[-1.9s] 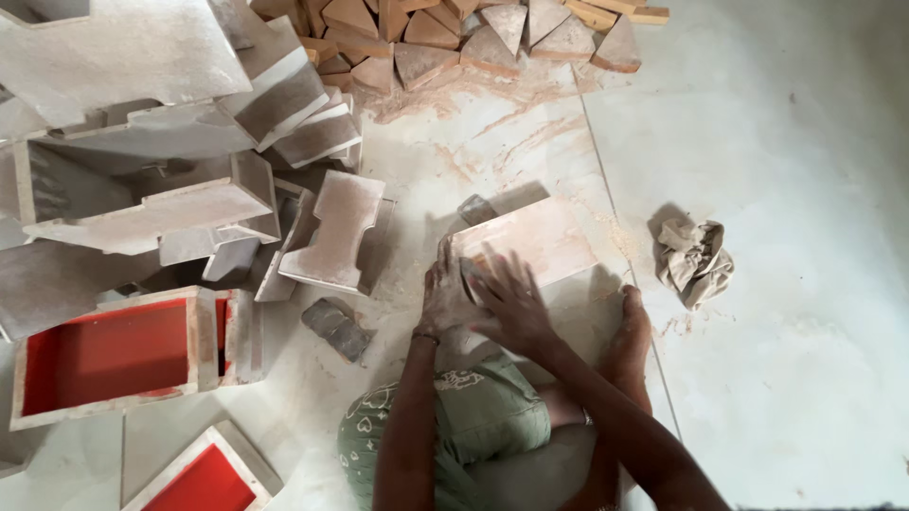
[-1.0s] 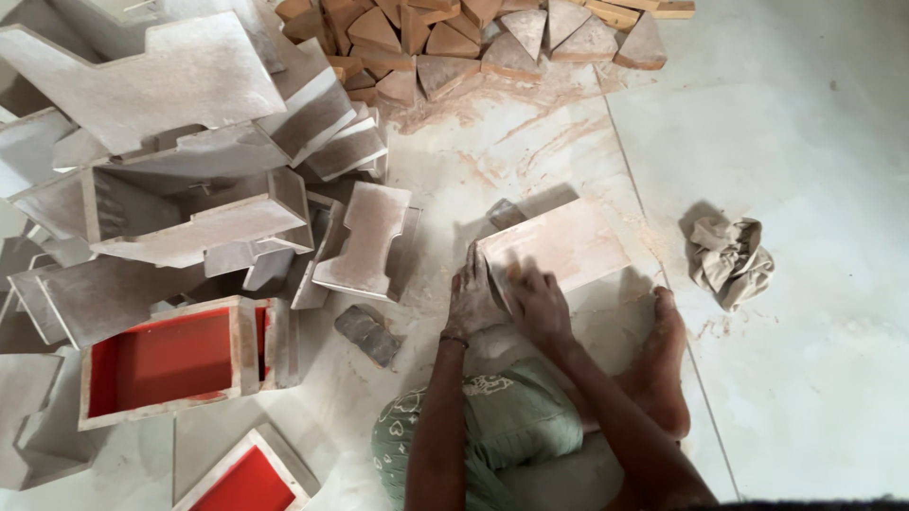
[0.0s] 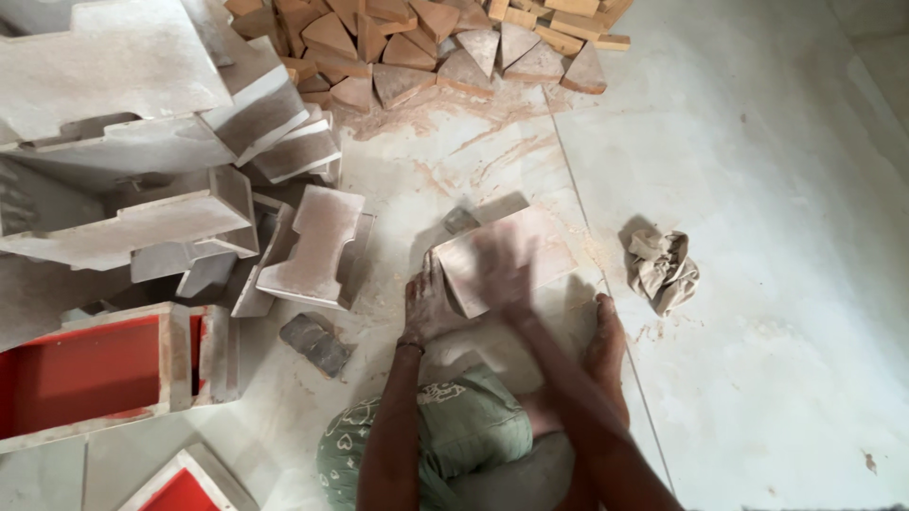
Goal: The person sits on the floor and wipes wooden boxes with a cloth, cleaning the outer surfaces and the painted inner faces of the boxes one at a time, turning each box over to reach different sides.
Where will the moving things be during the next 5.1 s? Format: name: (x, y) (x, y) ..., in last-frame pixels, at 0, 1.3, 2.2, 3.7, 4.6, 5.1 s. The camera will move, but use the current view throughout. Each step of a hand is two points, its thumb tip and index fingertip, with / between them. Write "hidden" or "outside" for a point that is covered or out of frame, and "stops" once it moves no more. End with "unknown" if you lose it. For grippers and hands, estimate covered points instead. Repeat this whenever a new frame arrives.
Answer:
sandpaper-wrapped wooden block: hidden (548, 222) (596, 248) (479, 307) (474, 294) (468, 293)
left hand: (479, 317)/(432, 247) (484, 322)/(426, 250) (414, 259)/(438, 276) (458, 267)/(446, 251) (447, 270)/(433, 247) (445, 274)/(431, 252)
right hand: (454, 278)/(481, 226) (541, 237)/(563, 219) (586, 257)/(597, 242) (489, 343)/(481, 314) (458, 366)/(479, 306) (447, 373)/(469, 309)

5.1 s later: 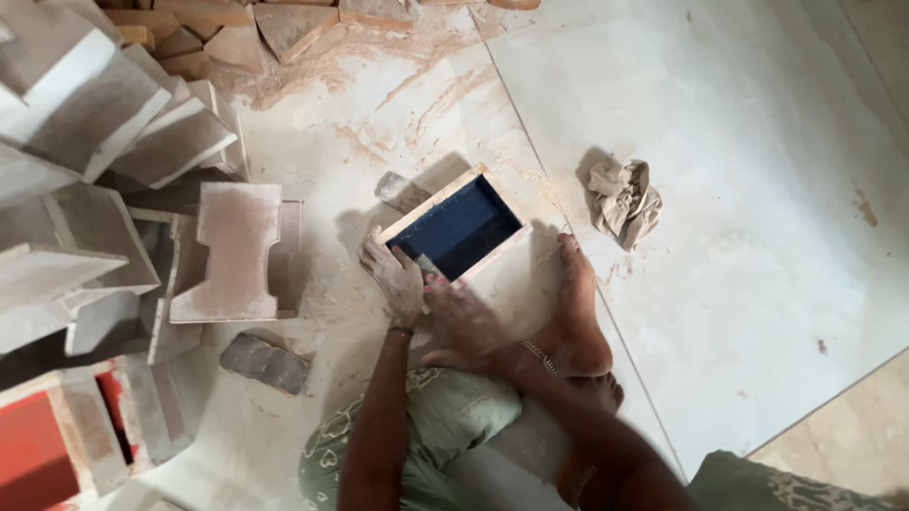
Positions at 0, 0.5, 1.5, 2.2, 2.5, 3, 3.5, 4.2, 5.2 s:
wooden box with dark blue interior: (452, 231) (448, 228) (452, 231) (450, 229) (449, 227) (459, 247) (449, 247) (442, 239) (453, 251)
sandpaper-wrapped wooden block: (428, 268) (489, 229) (462, 266) (504, 218) (435, 291) (545, 212) (505, 215) (489, 184) (489, 181)
left hand: (398, 250)/(377, 228) (400, 247)/(377, 227) (401, 251)/(385, 229) (402, 252)/(387, 228) (394, 251)/(380, 227) (405, 235)/(397, 213) (396, 240)/(377, 217) (395, 242)/(373, 218) (405, 238)/(382, 214)
right hand: (421, 358)/(432, 286) (485, 256)/(503, 230) (474, 283)/(473, 261) (521, 230)/(521, 215) (449, 300)/(451, 285) (545, 224)/(546, 215) (482, 257)/(520, 204) (470, 221)/(500, 173) (455, 224)/(487, 170)

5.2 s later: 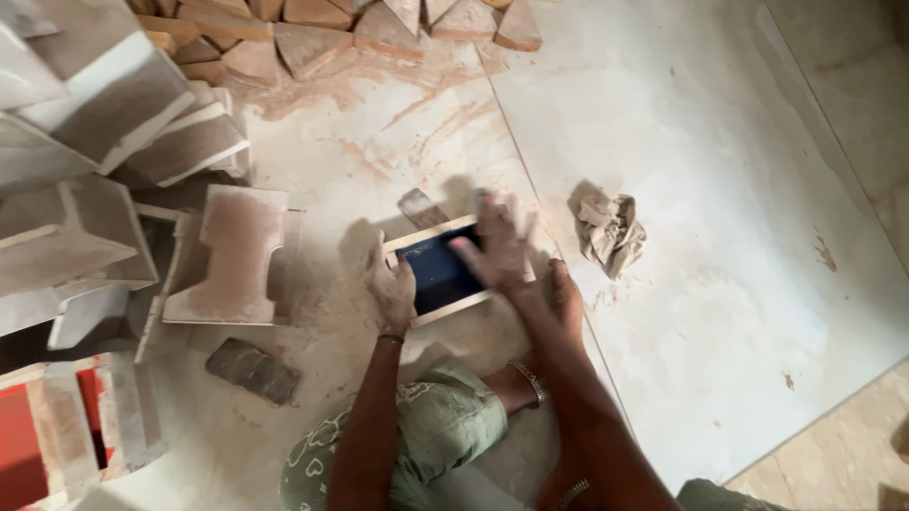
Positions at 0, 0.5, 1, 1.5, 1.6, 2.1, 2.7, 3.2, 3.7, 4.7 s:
wooden box with dark blue interior: (446, 270) (446, 276) (455, 279) (461, 292) (462, 293) (470, 287) (480, 280) (468, 282) (462, 277) (486, 278)
sandpaper-wrapped wooden block: (486, 204) (472, 222) (480, 233) (447, 251) (472, 255) (420, 238) (430, 244) (501, 245) (467, 243) (430, 247)
left hand: (400, 254)/(380, 229) (408, 254)/(385, 229) (411, 259)/(391, 229) (419, 261)/(403, 227) (419, 259)/(403, 230) (415, 261)/(398, 237) (417, 260)/(401, 237) (416, 261)/(400, 237) (410, 261)/(391, 237) (417, 256)/(397, 232)
right hand: (451, 243)/(484, 194) (454, 253)/(483, 204) (463, 271)/(481, 213) (444, 298)/(453, 235) (468, 301)/(480, 238) (411, 294)/(421, 231) (413, 293)/(435, 231) (480, 292)/(510, 235) (449, 290)/(473, 227) (409, 300)/(431, 246)

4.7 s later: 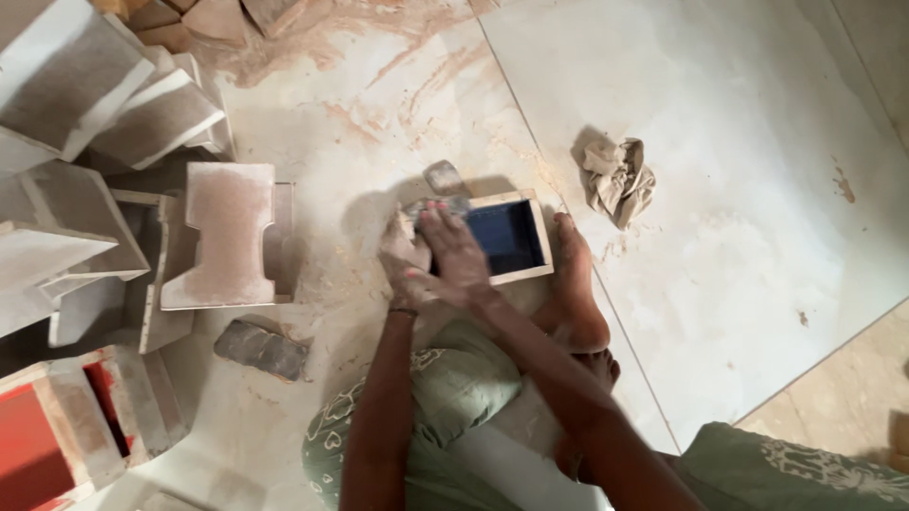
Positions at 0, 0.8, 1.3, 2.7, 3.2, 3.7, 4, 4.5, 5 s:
wooden box with dark blue interior: (490, 238) (472, 242) (480, 244) (437, 241) (423, 213) (425, 209) (432, 208) (431, 201) (417, 191)
sandpaper-wrapped wooden block: (429, 210) (490, 184) (427, 208) (387, 189) (384, 160) (384, 169) (379, 165) (179, 355) (302, 324)
left hand: (417, 220)/(393, 197) (430, 233)/(384, 213) (444, 228)/(378, 218) (386, 214)/(358, 195) (398, 248)/(378, 227) (396, 240)/(380, 233) (433, 237)/(408, 225) (478, 273)/(455, 251) (485, 253)/(457, 238)
right hand: (412, 267)/(431, 209) (485, 211)/(489, 195) (425, 227)/(408, 196) (401, 203)/(379, 176) (388, 176)/(361, 147) (386, 185)/(360, 160) (383, 176)/(370, 165) (220, 356)/(202, 338) (409, 268)/(415, 226)

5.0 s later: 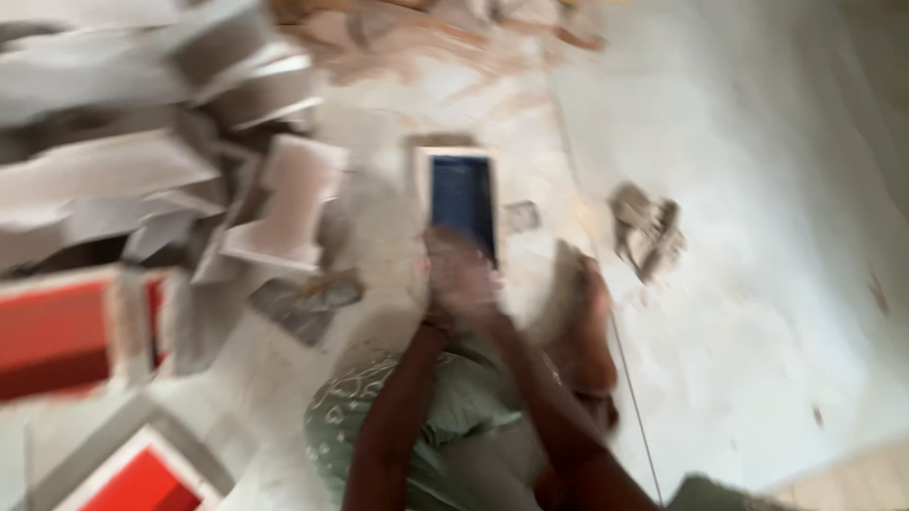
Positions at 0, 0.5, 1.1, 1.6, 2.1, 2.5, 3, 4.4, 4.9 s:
wooden box with dark blue interior: (460, 206) (431, 171) (469, 208) (464, 211) (456, 221) (472, 212) (463, 225) (472, 223) (473, 219)
crumpled beige cloth: (648, 234) (643, 223) (413, 241) (436, 221) (520, 170) (421, 222) (504, 183) (518, 171) (471, 204)
left hand: (510, 276)/(487, 256) (394, 207)/(401, 203) (417, 212)/(433, 206) (419, 218)/(438, 208) (403, 212)/(416, 204) (408, 222)/(424, 207) (403, 216)/(413, 202) (422, 214)/(446, 222) (428, 220)/(446, 223)
right hand: (438, 271)/(452, 236) (629, 245)/(655, 203) (439, 251)/(425, 210) (423, 245)/(424, 218) (494, 169)/(507, 156) (412, 246)/(406, 223) (484, 206)/(502, 183) (496, 185)/(502, 180) (451, 223)/(456, 203)

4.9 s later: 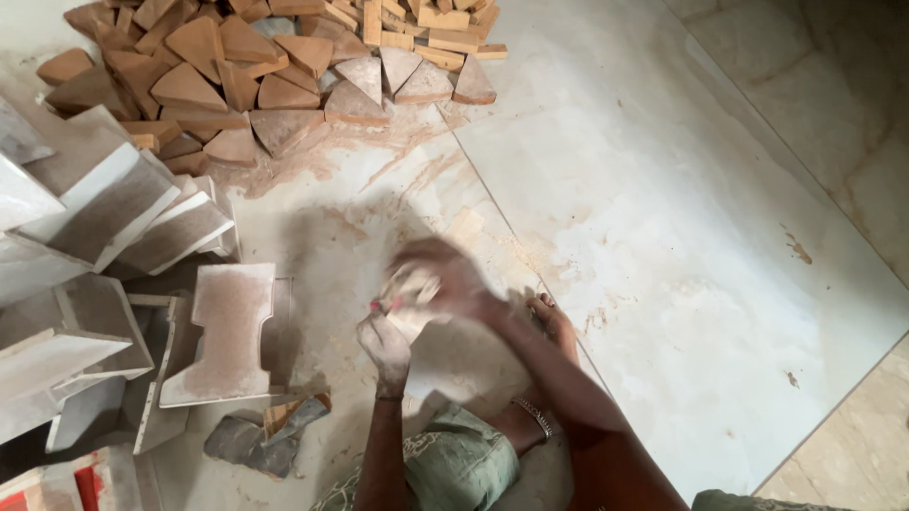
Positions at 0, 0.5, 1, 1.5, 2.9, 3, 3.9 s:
wooden box with dark blue interior: (420, 290) (434, 260) (426, 274) (407, 254) (456, 279) (461, 267) (468, 269)
crumpled beige cloth: (412, 284) (398, 305) (467, 208) (495, 202) (499, 218) (510, 235) (398, 332)
left hand: (377, 305)/(395, 300) (369, 311)/(384, 294) (365, 297)/(387, 296) (342, 309)/(332, 289) (387, 311)/(410, 318) (388, 305)/(413, 316) (397, 312)/(403, 309)
right hand: (398, 306)/(397, 285) (387, 304)/(381, 291) (449, 196)/(452, 182) (470, 220)/(477, 182) (481, 233)/(500, 200) (483, 245)/(490, 221) (397, 349)/(393, 312)

